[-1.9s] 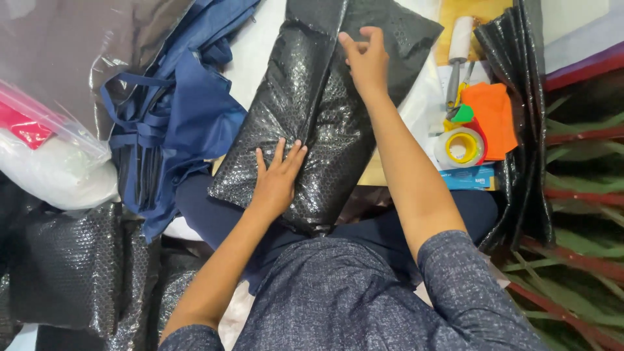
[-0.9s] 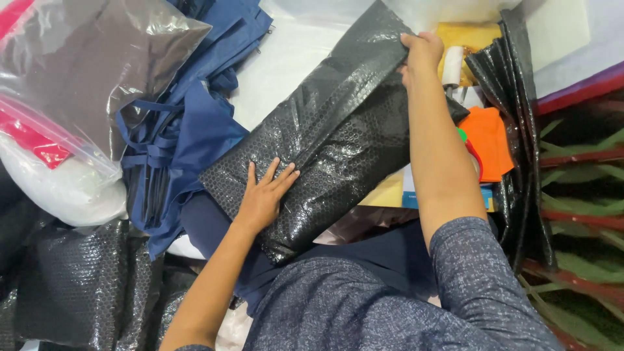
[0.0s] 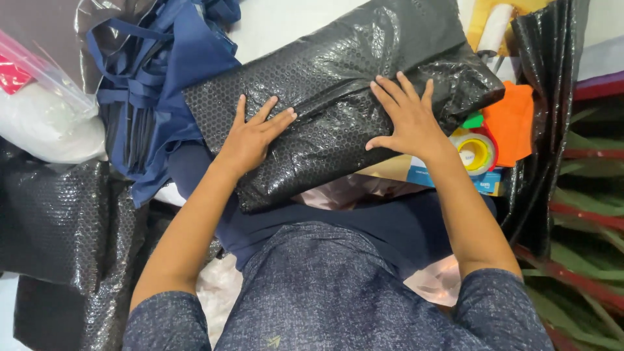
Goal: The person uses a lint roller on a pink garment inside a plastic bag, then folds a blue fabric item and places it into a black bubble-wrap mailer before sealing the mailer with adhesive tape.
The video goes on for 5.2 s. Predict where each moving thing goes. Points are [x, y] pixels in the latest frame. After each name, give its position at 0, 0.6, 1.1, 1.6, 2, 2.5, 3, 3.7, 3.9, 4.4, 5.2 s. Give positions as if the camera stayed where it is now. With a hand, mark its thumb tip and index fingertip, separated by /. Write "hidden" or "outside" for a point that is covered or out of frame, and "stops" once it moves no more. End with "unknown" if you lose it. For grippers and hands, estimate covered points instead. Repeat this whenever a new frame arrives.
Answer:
black bubble-wrap package: [341, 99] [344, 94] [350, 86] [332, 67] [332, 62] [334, 80] [344, 85] [351, 90] stops
colorful tape dispenser with clear tape roll: [474, 150] [474, 150] [474, 150] [474, 150] [474, 150] [474, 150] [474, 150] [474, 150] [474, 150] [474, 150] [496, 184]
left hand: [266, 134]/[294, 116] [218, 131]/[176, 129] [249, 121]/[227, 113] [204, 36]/outside [343, 66]/[356, 53] [344, 91]/[351, 90] [337, 102]/[354, 84] [339, 107]/[349, 93] [335, 100]/[345, 92] [347, 103]/[349, 90] [345, 115]/[355, 105]
right hand: [365, 145]/[372, 86] [362, 133]/[366, 84] [367, 128]/[379, 71] [333, 109]/[362, 64] [336, 116]/[362, 75] [335, 134]/[353, 103] [351, 133]/[366, 105] [363, 124]/[371, 99] [365, 123]/[374, 100] [450, 142]/[459, 122] [508, 191]/[528, 193]

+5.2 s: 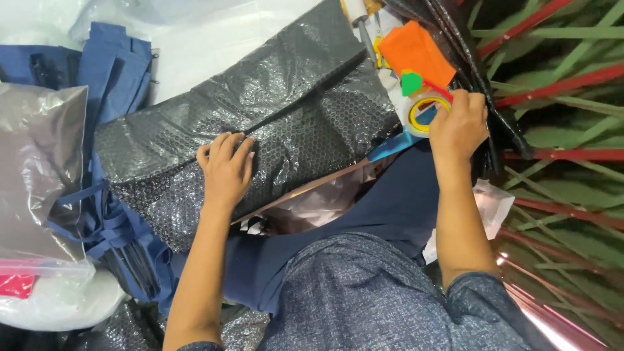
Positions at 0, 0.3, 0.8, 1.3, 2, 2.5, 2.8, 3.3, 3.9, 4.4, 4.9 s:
colorful tape dispenser with clear tape roll: [425, 107] [442, 112] [314, 191] [304, 209] [305, 222] [305, 220] [302, 228] [302, 215] [311, 215] [305, 217] [306, 217]
left hand: [251, 150]/[253, 138] [269, 158]/[270, 141] [321, 192]/[305, 160] [310, 204]/[294, 179] [305, 204]/[307, 196] [302, 201]/[307, 194] [305, 214]/[309, 200] [305, 199]/[308, 186] [312, 199]/[310, 189] stops
right hand: [437, 107]/[451, 99] [449, 115]/[467, 112] [338, 192]/[334, 179] [302, 181]/[309, 182] [312, 200]/[322, 198] [317, 189]/[320, 187] [320, 198]/[322, 196] [315, 193]/[322, 191] [325, 183]/[329, 184] [325, 180]/[323, 184] [315, 191]/[319, 190]

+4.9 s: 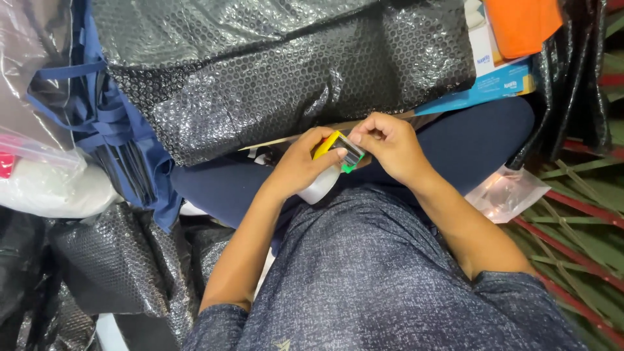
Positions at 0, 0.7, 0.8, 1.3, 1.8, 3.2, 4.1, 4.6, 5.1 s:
colorful tape dispenser with clear tape roll: [331, 166] [334, 170] [334, 171] [331, 168] [339, 168] [433, 78] [526, 11] stops
piece of clear tape: hidden hidden hidden hidden hidden hidden [444, 76] [364, 119] [327, 141]
left hand: [346, 154]/[339, 139] [347, 152]/[343, 142] [347, 153]/[343, 141] [344, 157]/[341, 141] [347, 166]/[344, 143] [358, 38]/[376, 28] [349, 118]/[345, 91] [363, 130]/[360, 124] [323, 132]/[323, 138]
right hand: [350, 140]/[355, 140] [357, 134]/[359, 137] [358, 133]/[360, 136] [353, 134]/[358, 138] [360, 130]/[364, 135] [427, 120]/[436, 127] [439, 68]/[439, 81] [363, 120]/[364, 124] [359, 113]/[335, 137]

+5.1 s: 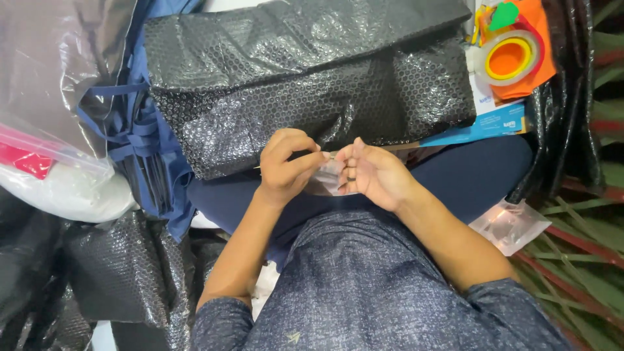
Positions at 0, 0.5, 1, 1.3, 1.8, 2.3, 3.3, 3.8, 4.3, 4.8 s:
piece of clear tape: [331, 160] [332, 158] [366, 108] [342, 105] [331, 90] [339, 82] [333, 64] [327, 73] stops
left hand: [328, 150]/[327, 155] [324, 150]/[321, 147] [274, 106]/[277, 85] [305, 92]/[305, 65] [305, 95]/[315, 81] [308, 95]/[316, 80] [315, 97]/[309, 74] [314, 96]/[309, 78] stops
right hand: [361, 138]/[339, 158] [344, 153]/[343, 150] [358, 122]/[374, 106] [336, 125]/[349, 106] [325, 122]/[340, 96] [348, 85]/[351, 82] [343, 64]/[347, 58] [337, 70]/[341, 67] [339, 72]/[341, 67] [332, 75]/[333, 72]

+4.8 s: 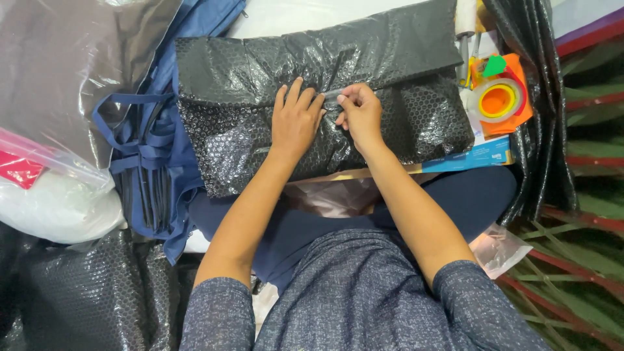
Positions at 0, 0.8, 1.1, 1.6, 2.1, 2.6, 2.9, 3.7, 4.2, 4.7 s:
left hand: [322, 110]/[321, 95] [323, 109]/[321, 95] [323, 109]/[321, 95] [323, 105]/[325, 91] [321, 107]/[324, 98] [324, 111]/[326, 99] [327, 117]/[324, 103] [326, 120]/[322, 89] [330, 127]/[327, 96] [346, 126]/[346, 96]
right hand: [342, 96]/[343, 94] [341, 97]/[342, 95] [339, 98]/[341, 97] [336, 96]/[340, 98] [346, 99]/[352, 94] [329, 119]/[334, 99] [330, 122]/[335, 101] [330, 126]/[334, 98] [356, 128]/[361, 105] [444, 147]/[478, 154]

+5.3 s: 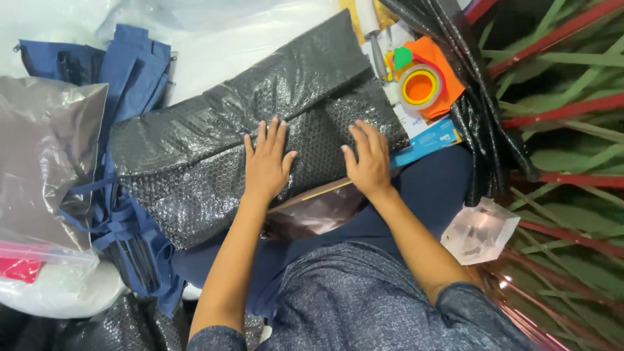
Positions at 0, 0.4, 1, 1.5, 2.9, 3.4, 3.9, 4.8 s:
colorful tape dispenser with clear tape roll: [418, 83] [412, 83] [363, 133] [289, 204] [284, 234] [288, 238] stops
left hand: [295, 151]/[282, 123] [281, 185]/[267, 158] [312, 170]/[301, 145] [295, 202]/[283, 175] [290, 220]/[289, 201] [294, 216]/[295, 202] [294, 217]/[295, 204] [294, 220]/[296, 209]
right hand: [346, 142]/[352, 123] [428, 72]/[425, 60] [358, 131]/[364, 120] [318, 179]/[309, 160] [294, 204]/[300, 202] [301, 201]/[305, 201] [298, 214]/[300, 204] [301, 203]/[305, 203]

